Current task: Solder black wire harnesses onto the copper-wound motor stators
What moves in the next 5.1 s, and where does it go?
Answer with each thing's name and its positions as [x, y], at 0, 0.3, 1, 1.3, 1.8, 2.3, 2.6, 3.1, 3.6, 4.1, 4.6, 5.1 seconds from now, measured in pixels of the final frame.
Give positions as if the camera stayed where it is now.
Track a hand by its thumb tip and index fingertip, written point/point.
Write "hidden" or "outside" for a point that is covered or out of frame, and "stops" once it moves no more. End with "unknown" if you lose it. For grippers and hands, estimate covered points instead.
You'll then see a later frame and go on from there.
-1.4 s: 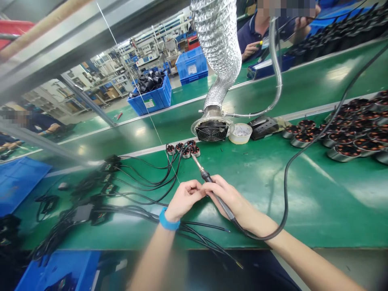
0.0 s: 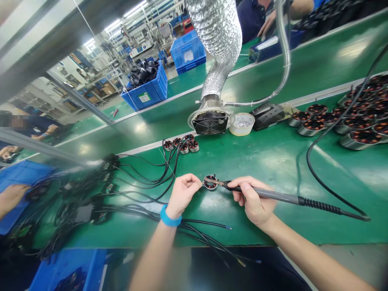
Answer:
grey-handled soldering iron: [267, 194] [267, 195] [226, 188] [220, 190] [222, 195] [225, 196] [237, 195] [267, 200] [265, 196] [272, 197] [247, 196] [224, 192]
copper-wound motor stator: [210, 182] [210, 182] [208, 183] [204, 184] stops
left hand: [203, 184]/[202, 187] [202, 184]/[201, 187] [201, 181]/[198, 180] [203, 183]/[202, 186] stops
right hand: [241, 182]/[229, 186] [241, 182]/[229, 185] [212, 187]/[211, 166] [209, 189]/[204, 168] [210, 184]/[201, 175] [211, 185]/[203, 175] [220, 183]/[214, 176] [235, 188]/[228, 192] [234, 186]/[228, 191] [239, 184]/[231, 187] [224, 181]/[218, 177] [209, 182]/[201, 169]

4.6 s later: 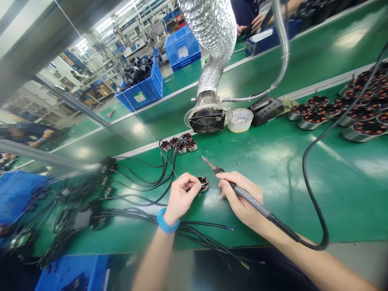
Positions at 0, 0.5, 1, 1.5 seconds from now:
grey-handled soldering iron: [247, 196] [224, 193] [221, 197] [221, 193]
right hand: [224, 182]/[217, 178] [208, 182]/[199, 170] [209, 185]/[197, 174] [210, 181]/[199, 170]

